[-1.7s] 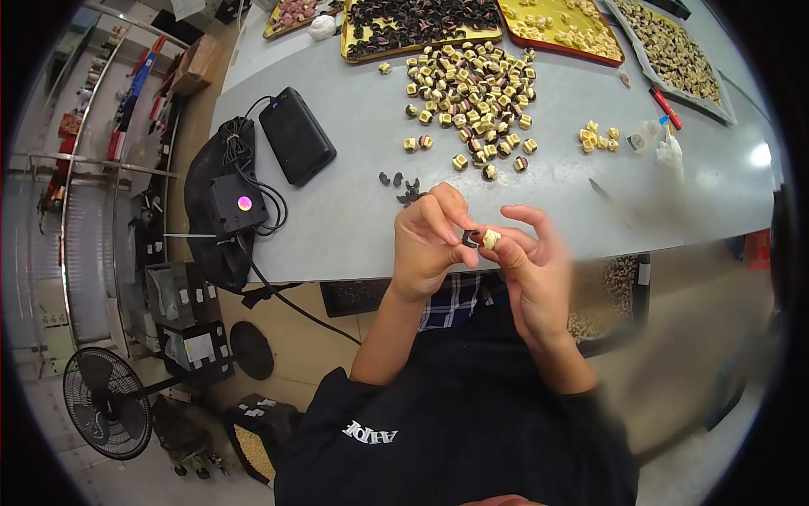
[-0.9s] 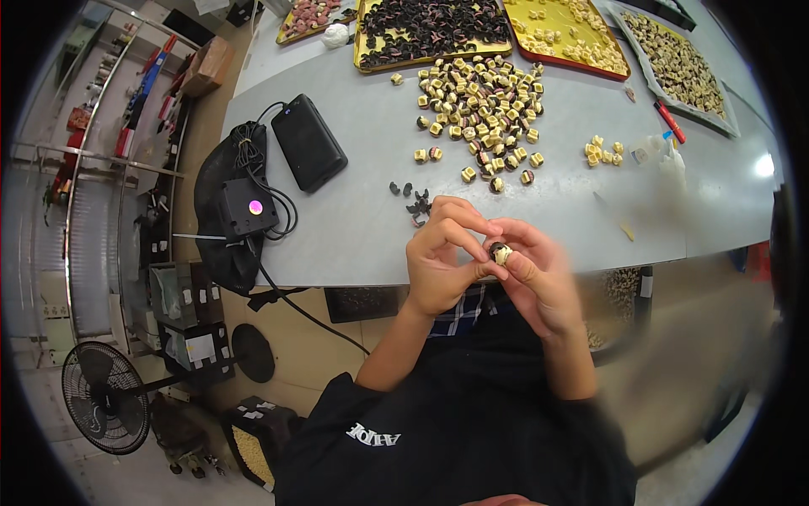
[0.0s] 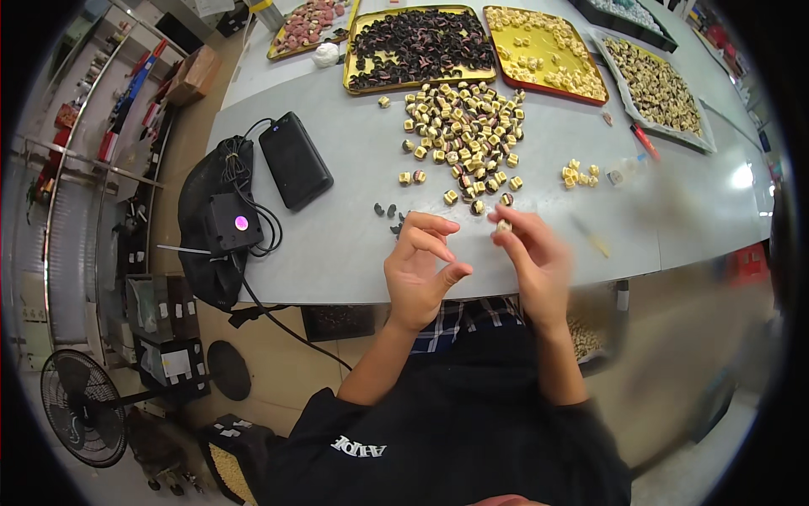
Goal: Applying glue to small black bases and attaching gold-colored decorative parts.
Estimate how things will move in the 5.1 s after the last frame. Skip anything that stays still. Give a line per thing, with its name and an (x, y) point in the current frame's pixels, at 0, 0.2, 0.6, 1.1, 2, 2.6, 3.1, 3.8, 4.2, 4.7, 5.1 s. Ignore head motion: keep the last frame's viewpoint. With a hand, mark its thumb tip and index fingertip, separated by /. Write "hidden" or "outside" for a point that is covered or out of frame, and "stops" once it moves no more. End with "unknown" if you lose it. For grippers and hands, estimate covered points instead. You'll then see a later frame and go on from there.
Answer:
small black C-shaped base: hidden hidden hidden hidden (415, 218) (453, 236) (463, 255) stops
glue bottle with blue nozzle: (623, 171) hidden hidden hidden (620, 159) (561, 190) (552, 221) stops
left hand: (475, 270)/(451, 259) (449, 252)/(438, 246) (397, 247)/(389, 232) (407, 249)/(403, 240) (404, 215)/(414, 208) (464, 245)/(454, 230) (471, 269)/(462, 248) stops
right hand: (500, 238)/(499, 206) (518, 191)/(521, 155) (576, 215)/(572, 198) (593, 222)/(594, 209) (616, 162)/(630, 150) (588, 190)/(562, 174) (575, 211)/(542, 202) (568, 214)/(535, 206) (570, 215)/(538, 209) (572, 215)/(541, 208) (576, 217)/(542, 204)

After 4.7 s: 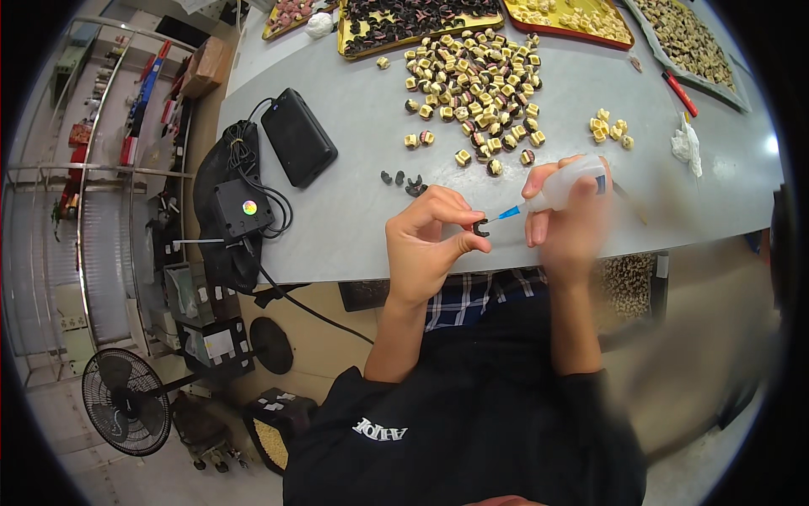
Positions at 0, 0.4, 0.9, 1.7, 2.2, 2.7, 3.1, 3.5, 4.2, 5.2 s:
small black C-shaped base: (479, 228) (479, 228) (472, 220) (482, 235) (479, 231) (475, 224) (459, 211) (454, 213) (455, 206) (454, 199)
gold decorative part: (627, 142) (627, 142) (627, 142) (623, 146) (625, 144) (506, 227) (466, 219) (452, 222) (449, 214) (450, 214)
glue bottle with blue nozzle: (570, 185) (575, 184) (672, 124) (656, 129) stops
left hand: (493, 245)/(476, 221) (492, 244)/(475, 220) (487, 239)/(472, 213) (493, 252)/(478, 230) (493, 250)/(477, 226) (490, 243)/(475, 217) (466, 224)/(459, 205) (459, 222)/(456, 208) (459, 217)/(460, 200) (469, 213)/(460, 181)
right hand: (600, 176)/(565, 167) (605, 178)/(565, 162) (665, 126)/(675, 113) (630, 152)/(638, 143) (623, 151)/(628, 134) (519, 224)/(525, 207) (485, 222)/(489, 212) (484, 225)/(484, 220) (480, 224)/(474, 220) (514, 222)/(496, 212)

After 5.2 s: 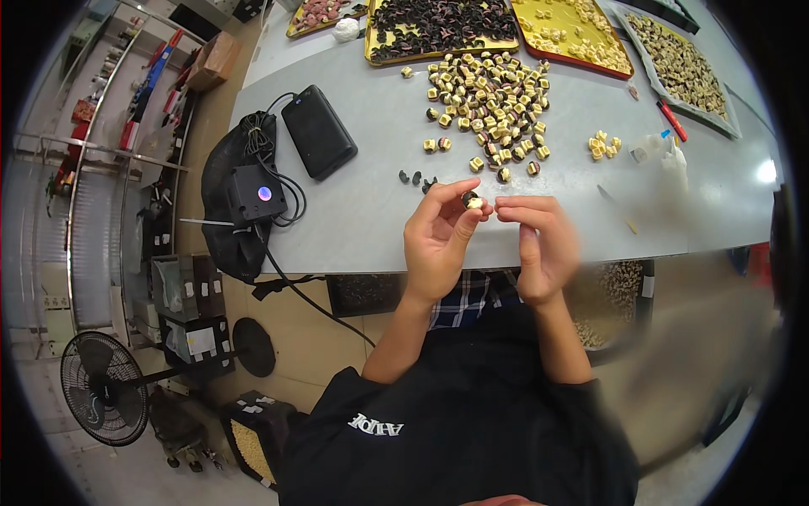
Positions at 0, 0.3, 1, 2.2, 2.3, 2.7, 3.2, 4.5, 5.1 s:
small black C-shaped base: (469, 199) (463, 204) (454, 213) hidden hidden hidden hidden hidden hidden
gold decorative part: (475, 204) (470, 207) (456, 217) hidden hidden hidden hidden hidden hidden
small black C-shaped base: hidden hidden hidden hidden hidden (451, 195) (464, 194) (493, 208) (507, 235)
glue bottle with blue nozzle: (647, 149) (647, 149) (647, 149) (647, 149) (647, 149) (647, 149) (654, 152) (552, 191) (594, 216)
left hand: (483, 212)/(476, 183) (477, 213)/(474, 184) (460, 213)/(469, 213) (440, 206)/(435, 184) (445, 204)/(444, 186) (441, 197)/(442, 195) (458, 196)/(460, 187) (498, 220)/(483, 203) (516, 247)/(480, 226)
right hand: (522, 222)/(508, 211) (537, 214)/(523, 204) (543, 216)/(523, 204) (575, 171)/(578, 154) (585, 173)/(588, 157) (660, 168)/(678, 159) (655, 149)/(657, 135) (549, 193)/(551, 152) (600, 211)/(586, 205)

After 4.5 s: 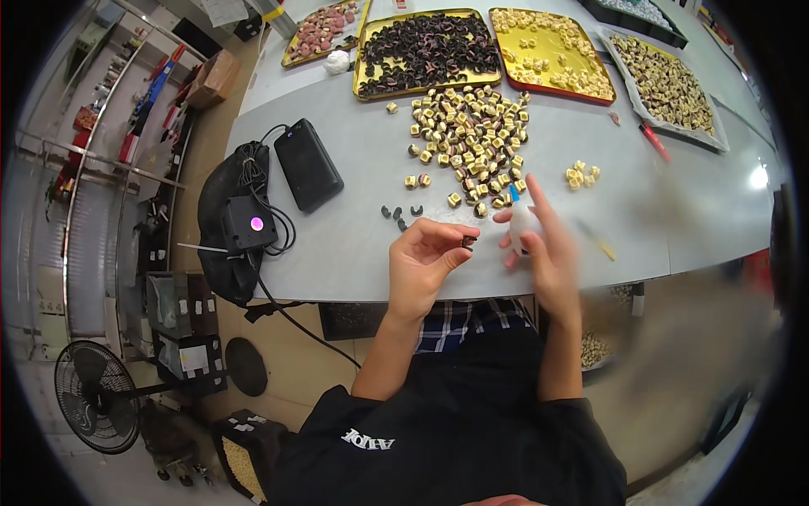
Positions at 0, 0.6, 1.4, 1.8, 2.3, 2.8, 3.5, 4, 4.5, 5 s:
small black C-shaped base: (468, 242) (481, 267) (481, 267) (482, 267) (484, 268) (481, 266) (464, 249) (470, 250) (472, 253) (474, 265)
gold decorative part: hidden hidden hidden hidden hidden hidden hidden hidden (561, 203) (483, 267)
glue bottle with blue nozzle: (523, 225) (564, 248) (561, 248) (562, 249) (566, 249) (566, 248) (633, 190) stops
left hand: (472, 253)/(458, 237) (489, 279)/(454, 260) (489, 278)/(454, 260) (488, 278)/(453, 261) (487, 279)/(458, 263) (486, 278)/(452, 263) (468, 261)/(436, 252) (476, 263)/(444, 253) (475, 267)/(446, 258) (478, 275)/(447, 267)
right hand: (520, 227)/(525, 186) (570, 243)/(558, 236) (565, 246)/(558, 231) (566, 242)/(557, 241) (573, 245)/(560, 241) (571, 243)/(562, 239) (630, 189)/(639, 179) (576, 191)/(575, 180) (565, 211)/(570, 199) (493, 270)/(492, 258)

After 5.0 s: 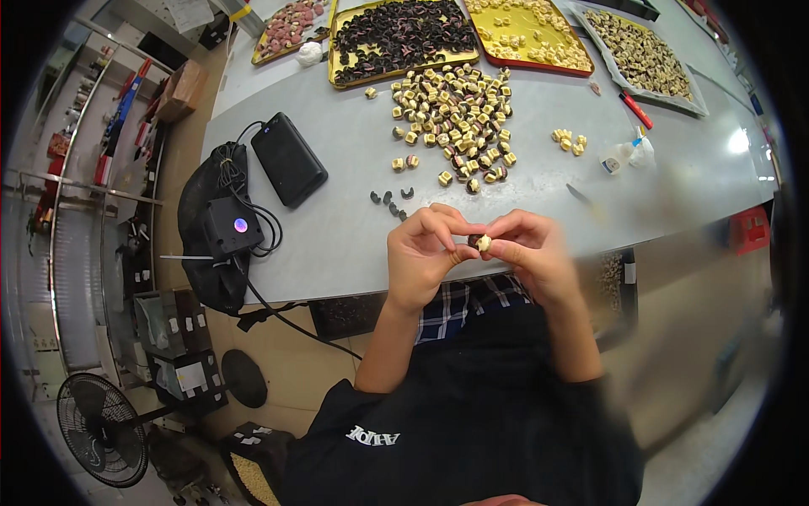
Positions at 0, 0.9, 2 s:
small black C-shaped base: (474, 242) (501, 238) (492, 180)
gold decorative part: (484, 243) (506, 241) (493, 177)
left hand: (479, 252)/(447, 247) (460, 240)/(453, 247) (395, 219)/(392, 209)
right hand: (495, 245)/(491, 233) (505, 244)/(510, 226) (501, 199)/(497, 188)

